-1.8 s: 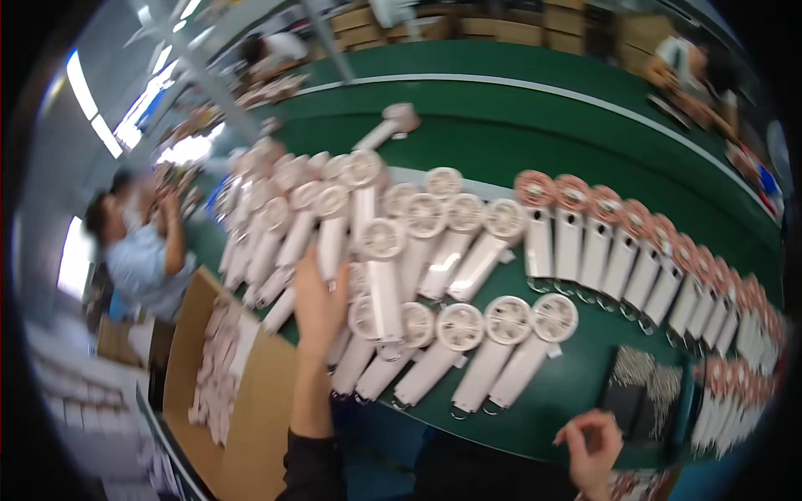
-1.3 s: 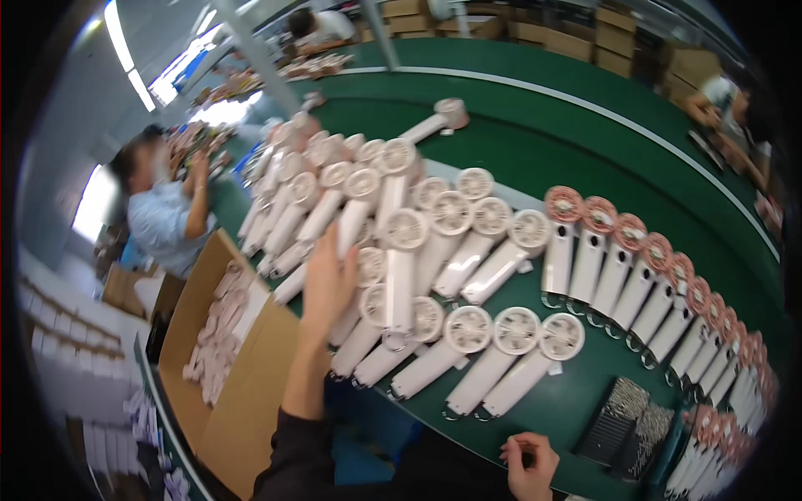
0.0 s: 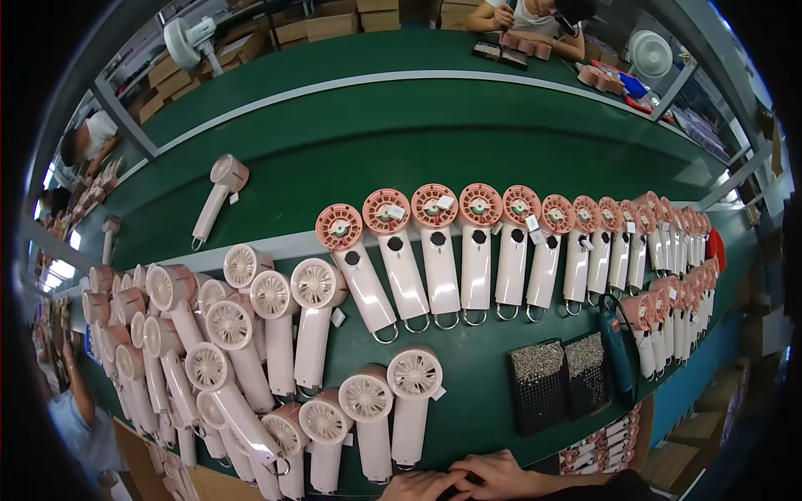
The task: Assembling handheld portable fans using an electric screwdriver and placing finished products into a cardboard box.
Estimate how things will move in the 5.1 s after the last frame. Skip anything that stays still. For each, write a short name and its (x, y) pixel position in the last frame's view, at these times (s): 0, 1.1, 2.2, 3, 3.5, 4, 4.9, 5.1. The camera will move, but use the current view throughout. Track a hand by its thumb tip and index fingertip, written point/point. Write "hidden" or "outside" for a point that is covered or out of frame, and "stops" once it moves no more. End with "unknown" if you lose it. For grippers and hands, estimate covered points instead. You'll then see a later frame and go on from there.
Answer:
left hand: (466, 491)/(462, 470) (499, 475)/(501, 466) (396, 484)/(388, 476) (380, 482)/(373, 477) (373, 496)/(369, 493) (358, 455)/(359, 449) (354, 445)/(357, 446) (363, 443)/(360, 447)
right hand: (456, 476)/(456, 465) (479, 472)/(474, 455) (447, 482)/(454, 476) (449, 469)/(456, 466) (474, 455)/(477, 455) (452, 464)/(461, 463) (457, 461)/(466, 474) (473, 486)/(476, 495)

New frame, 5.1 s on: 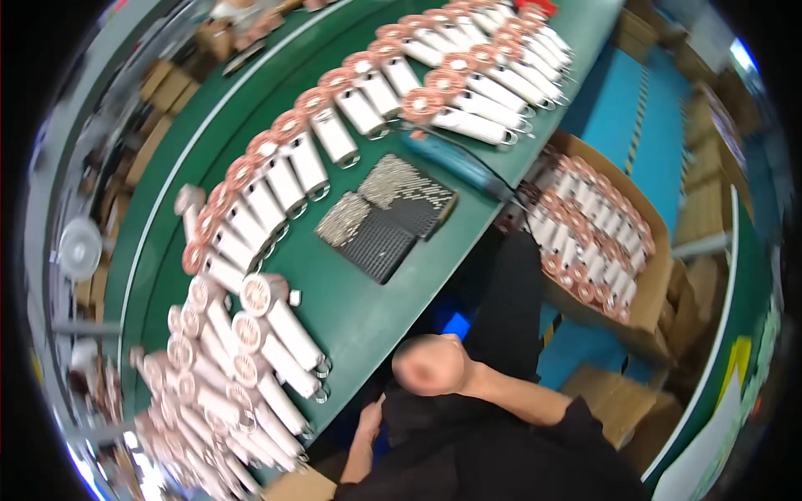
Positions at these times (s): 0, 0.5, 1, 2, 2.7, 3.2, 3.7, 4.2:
pale pink handheld fan: (189, 209) (189, 209) (189, 209) (189, 209) (216, 144) (238, 213) (307, 304) (309, 312)
left hand: (384, 391)/(392, 397) (383, 388)/(372, 385) (381, 388)/(374, 386) (291, 284)/(287, 268) (218, 145)/(206, 152) (240, 210)/(226, 217) (328, 298)/(302, 319) (221, 267)/(194, 263)
right hand: (403, 356)/(415, 364) (516, 218)/(540, 191) (492, 225)/(497, 217) (510, 236)/(509, 228) (551, 299)/(549, 298) (550, 273)/(547, 270) (546, 276)/(543, 275) (509, 334)/(510, 319)

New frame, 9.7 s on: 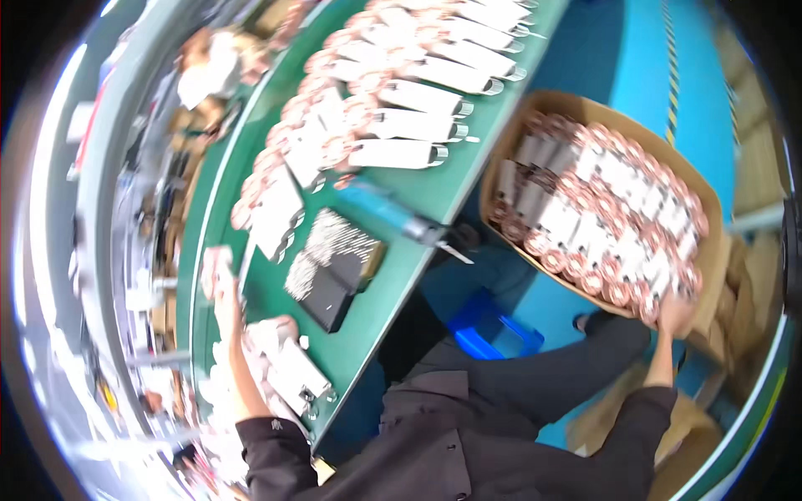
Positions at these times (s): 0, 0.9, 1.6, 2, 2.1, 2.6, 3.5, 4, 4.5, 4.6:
pair of pink-and-white fans: (219, 276) (641, 245) (641, 260) (646, 262) (646, 264) (646, 267) (649, 273) stops
pale pink handheld fan: hidden (363, 347) (363, 347) (363, 347) (363, 347) (363, 347) (363, 347) (234, 207) (233, 205) (225, 213)
left hand: (232, 280)/(227, 279) (624, 300)/(609, 248) (643, 289)/(632, 267) (647, 291)/(637, 271) (645, 297)/(636, 274) (645, 306)/(642, 270) (696, 216)/(692, 208) (227, 194)/(208, 207) (243, 203)/(220, 209) (236, 214)/(216, 210)
right hand: (673, 284)/(683, 286) (633, 339)/(638, 340) (636, 365)/(635, 370) (638, 367)/(637, 372) (639, 368)/(638, 374) (638, 367)/(637, 372) (648, 319)/(649, 323) (646, 311)/(648, 318) stops

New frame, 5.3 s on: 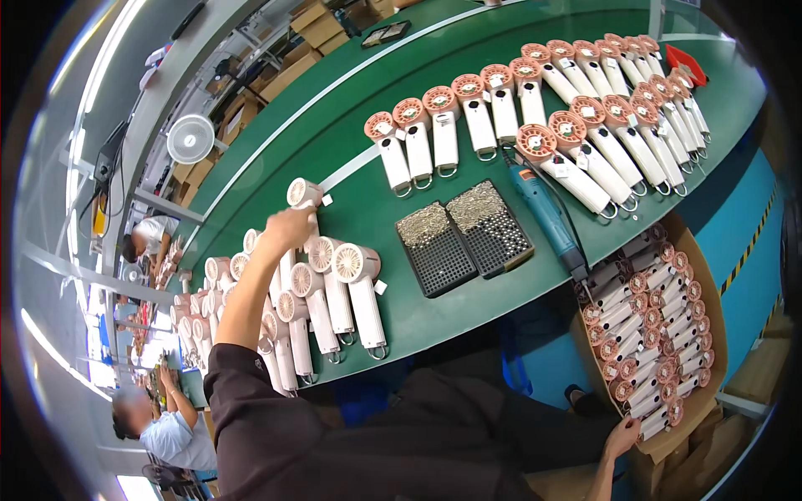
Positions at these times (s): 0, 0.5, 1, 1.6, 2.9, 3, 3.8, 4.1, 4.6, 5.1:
pair of pink-and-white fans: (405, 148) (395, 141) (387, 136) (698, 319) (635, 354) (634, 356) (638, 362) stops
left hand: (315, 223)/(315, 207) (423, 149)/(389, 136) (383, 165)/(393, 144) (663, 364)/(669, 315) (622, 378)/(630, 354) (623, 376)/(631, 353) (565, 413)/(577, 400) (510, 361)/(524, 351) (591, 500)/(599, 495) outside
right hand: (632, 415)/(629, 423) (626, 425)/(622, 431) (625, 424)/(621, 429) (619, 430)/(615, 434) (607, 451)/(602, 457) (608, 451)/(602, 457) (636, 385)/(652, 386) (629, 382)/(647, 386) (637, 377)/(649, 383) (642, 375)/(649, 374)

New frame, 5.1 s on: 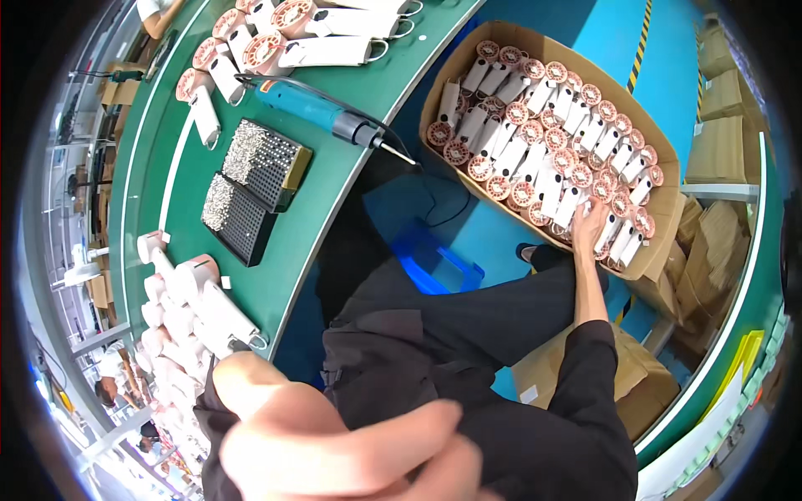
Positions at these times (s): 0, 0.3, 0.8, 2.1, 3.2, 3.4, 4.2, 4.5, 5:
pair of pink-and-white fans: (209, 90) (209, 90) (232, 81) outside (469, 129) (475, 132) (481, 137) stops
pair of pink-and-white fans: (323, 36) (323, 36) (323, 36) (607, 61) (521, 166) stops
left hand: outside/(477, 499) (198, 70)/(184, 63) (251, 58)/(218, 78) outside (490, 149)/(471, 124) (493, 151)/(477, 123) (495, 161)/(484, 134) (495, 166)/(483, 142) (472, 159)/(466, 128)
right hand: (587, 205)/(594, 200) (596, 209)/(604, 204) (424, 53)/(431, 28) (574, 93)/(605, 80) (499, 162)/(523, 170) (501, 158)/(524, 170) (506, 177)/(528, 174) (502, 182)/(526, 175) (599, 261)/(598, 262)

